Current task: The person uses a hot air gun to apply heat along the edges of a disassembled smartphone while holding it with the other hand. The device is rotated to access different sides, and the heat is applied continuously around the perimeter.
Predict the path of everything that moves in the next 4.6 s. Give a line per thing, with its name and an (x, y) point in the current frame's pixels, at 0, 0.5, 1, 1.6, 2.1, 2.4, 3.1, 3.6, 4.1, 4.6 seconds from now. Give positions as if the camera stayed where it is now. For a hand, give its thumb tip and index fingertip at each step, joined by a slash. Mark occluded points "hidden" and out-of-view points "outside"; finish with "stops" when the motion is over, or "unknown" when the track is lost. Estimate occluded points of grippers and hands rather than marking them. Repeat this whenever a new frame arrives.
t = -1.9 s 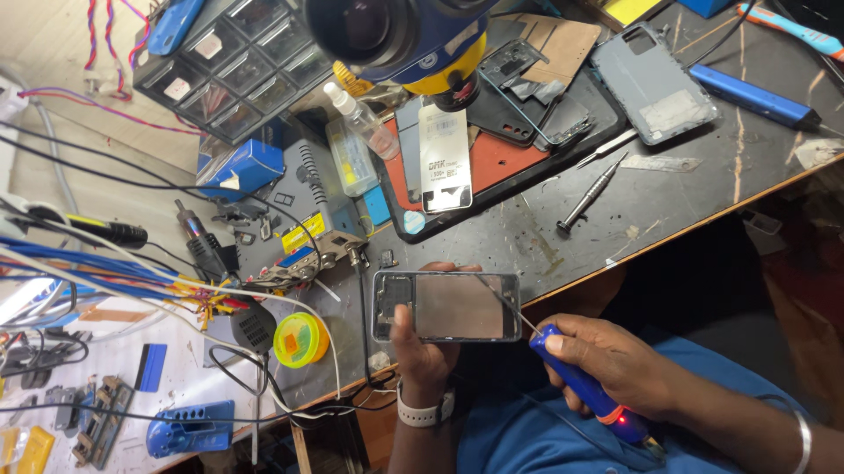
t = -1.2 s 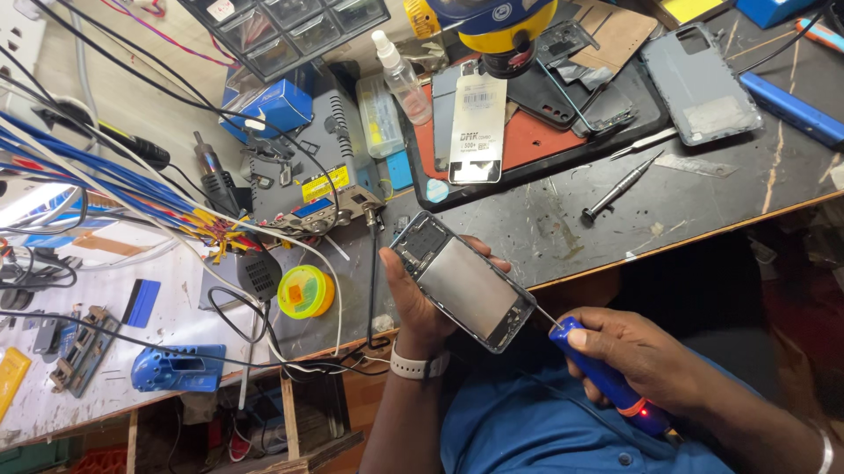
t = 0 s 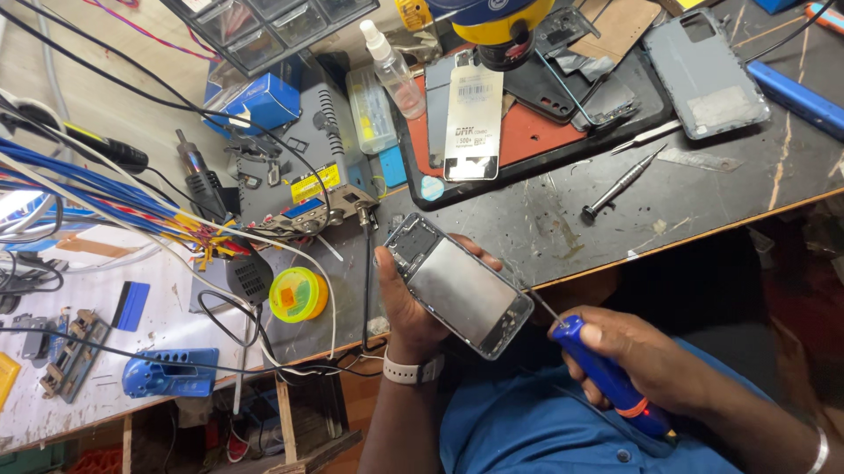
disassembled smartphone frame: (459, 286) (468, 289) (479, 297) (479, 296) (479, 292) (480, 291) (478, 304) (487, 293) (493, 297) (496, 308)
left hand: (367, 254)/(467, 248) (401, 251)/(491, 252) (438, 251)/(497, 252) (445, 255)/(494, 250) (445, 254)/(493, 246) (445, 254)/(492, 246) (447, 267)/(494, 265) (446, 253)/(488, 243) (468, 260)/(486, 236) (480, 271)/(504, 254)
right hand: (585, 328)/(558, 339) (569, 340)/(553, 347) (576, 332)/(562, 353) (577, 336)/(553, 342) (578, 331)/(558, 351) (579, 331)/(559, 351) (580, 337)/(564, 360) (596, 339)/(570, 339) (590, 334)/(568, 334) (581, 331)/(568, 344)

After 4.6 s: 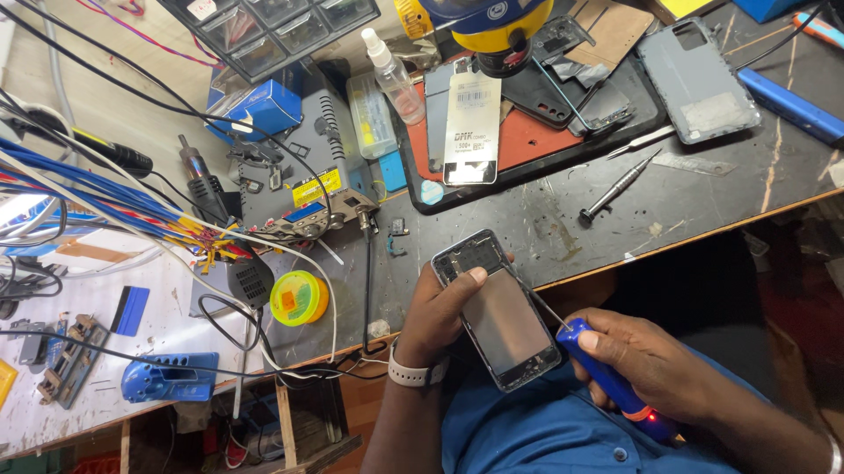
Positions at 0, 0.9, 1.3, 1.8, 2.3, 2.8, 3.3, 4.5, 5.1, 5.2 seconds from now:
disassembled smartphone frame: (496, 311) (498, 315) (498, 318) (496, 325) (495, 323) (500, 331) (499, 329) (503, 317) stops
blue electric tool with metal rod tip: (611, 377) (599, 371) (595, 373) (592, 370) (622, 367) (602, 371) (600, 370) (583, 365) stops
left hand: (480, 274)/(503, 257) (482, 277)/(505, 261) (484, 282)/(506, 264) (485, 290)/(509, 275) (480, 285)/(506, 269) (494, 291)/(508, 281) (492, 289)/(509, 274) (490, 275)/(506, 271) (490, 275)/(504, 278) (489, 275)/(503, 280)
right hand: (579, 333)/(566, 346) (576, 329)/(559, 347) (578, 328)/(559, 348) (581, 327)/(559, 346) (616, 323)/(580, 324) (578, 329)/(561, 342) (581, 322)/(561, 342) (570, 310)/(556, 344) stops

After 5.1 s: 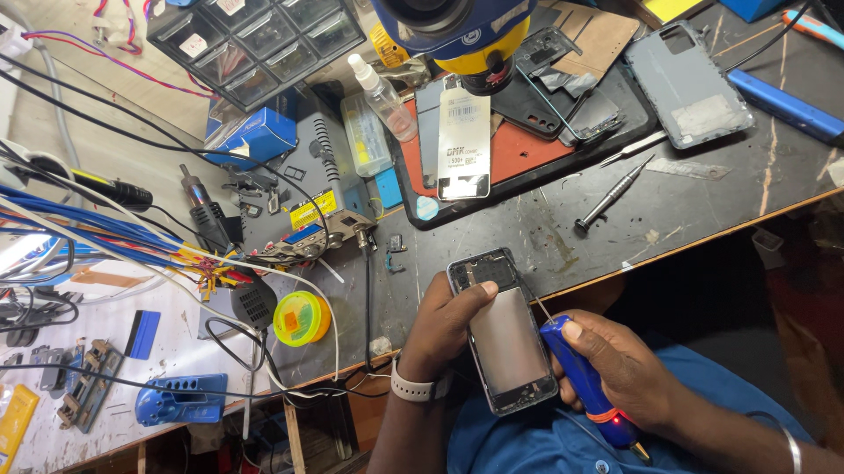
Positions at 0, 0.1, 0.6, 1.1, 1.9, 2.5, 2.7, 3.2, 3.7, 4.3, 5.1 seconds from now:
disassembled smartphone frame: (502, 332) (502, 332) (502, 332) (504, 330) (478, 262) (486, 268) stops
blue electric tool with metal rod tip: (582, 378) (582, 378) (589, 364) (595, 376) (621, 381) (638, 401) (657, 437) outside outside (683, 438) (654, 400)
left hand: (489, 288)/(503, 290) (488, 288)/(502, 292) (488, 289)/(508, 283) (490, 289)/(506, 280) (447, 256)/(416, 231) (483, 309)/(477, 270) (495, 372)/(506, 344) (472, 466)/(465, 447) outside (382, 412)/(374, 378) (473, 315)/(458, 246)
right hand: (571, 324)/(555, 356) (571, 324)/(555, 356) (580, 306)/(561, 332) (579, 333)/(556, 335) (613, 334)/(573, 331) (610, 356)/(568, 344) (609, 406)/(573, 400) outside/(583, 457) outside (651, 387)/(612, 393) (637, 341)/(598, 363)

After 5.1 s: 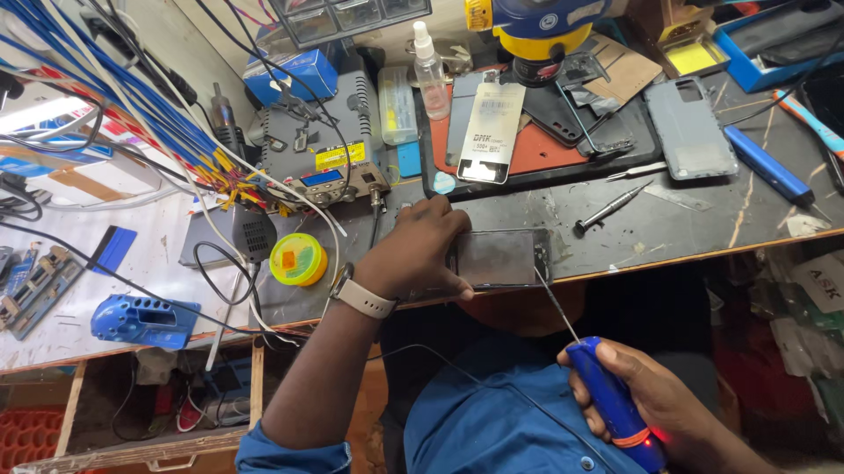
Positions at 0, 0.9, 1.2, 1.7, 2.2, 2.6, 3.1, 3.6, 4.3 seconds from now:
blue electric tool with metal rod tip: (611, 399) (559, 362) (562, 362) (567, 359) (574, 355) (576, 354) (590, 343) stops
left hand: (464, 295)/(463, 230) (478, 272)/(466, 214) (477, 272)/(467, 211) (476, 273)/(469, 215) (474, 272)/(471, 221) (474, 275)/(469, 224) (473, 275)/(471, 231) (472, 275)/(474, 246) (468, 276)/(471, 247)
right hand: (607, 344)/(565, 361) (541, 309)/(522, 334) (546, 305)/(525, 332) (554, 302)/(529, 329) (561, 298)/(535, 325) (565, 298)/(538, 323) (584, 287)/(555, 311) (592, 284)/(561, 308) (589, 286)/(562, 311)

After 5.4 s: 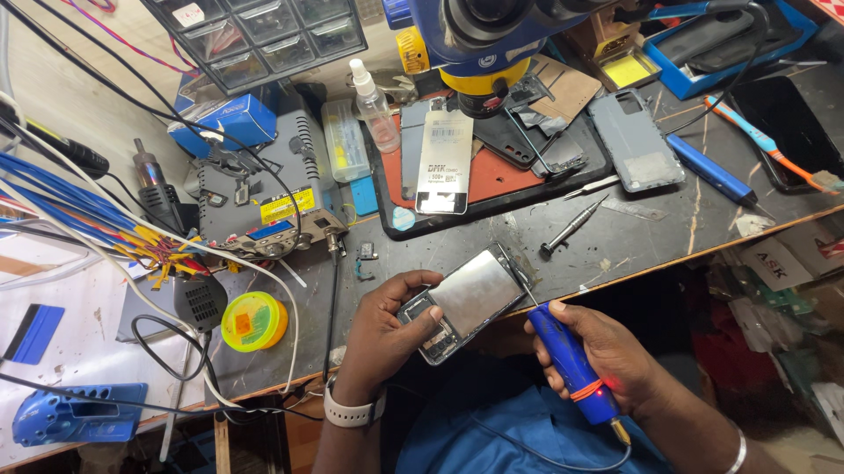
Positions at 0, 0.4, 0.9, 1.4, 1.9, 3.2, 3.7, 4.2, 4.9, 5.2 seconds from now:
disassembled smartphone frame: (464, 303) (463, 304) (464, 304) (478, 341) (468, 268) (426, 247) (434, 249) (441, 250) (443, 252) (448, 252)
blue electric tool with metal rod tip: (570, 361) (568, 360) (560, 369) (591, 349) (534, 368) (550, 401) (551, 397) stops
left hand: (438, 312)/(439, 280) (438, 313)/(440, 280) (437, 314)/(439, 281) (434, 312)/(436, 272) (463, 298)/(468, 268) (428, 269)/(427, 247) (433, 272)/(435, 250) (438, 275)/(441, 252) stops
right hand: (560, 302)/(533, 331) (559, 303)/(532, 331) (554, 314)/(527, 337) (566, 337)/(558, 299) (513, 346)/(512, 324) (527, 341)/(516, 366) (527, 339)/(516, 364) stops

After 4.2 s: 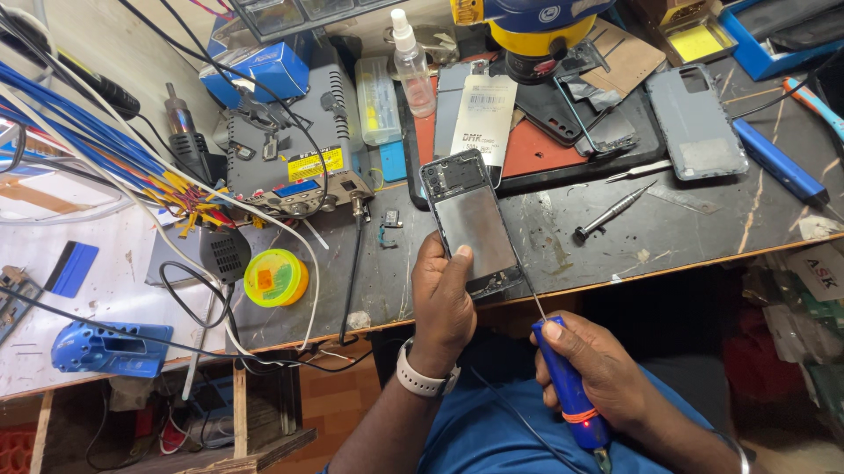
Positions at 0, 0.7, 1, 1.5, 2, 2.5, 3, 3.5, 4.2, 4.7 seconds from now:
disassembled smartphone frame: (471, 224) (473, 226) (478, 226) (479, 228) (482, 228) (485, 232) (477, 237) (505, 276) (511, 290) (511, 289)
blue electric tool with metal rod tip: (570, 383) (570, 383) (573, 382) (573, 378) (572, 376) (572, 371) (597, 369) (577, 365) stops
left hand: (466, 249)/(470, 226) (467, 253)/(471, 232) (470, 252)/(474, 231) (472, 255)/(478, 235) (472, 258)/(479, 238) (474, 259)/(482, 239) (476, 264)/(474, 244) (506, 292)/(508, 248) (505, 303)/(512, 256) (505, 302)/(512, 254)
right hand: (553, 323)/(536, 346) (554, 323)/(536, 344) (557, 321)/(539, 342) (558, 317)/(539, 339) (559, 316)/(538, 336) (561, 313)/(540, 333) (603, 317)/(567, 325) (568, 314)/(541, 326) stops

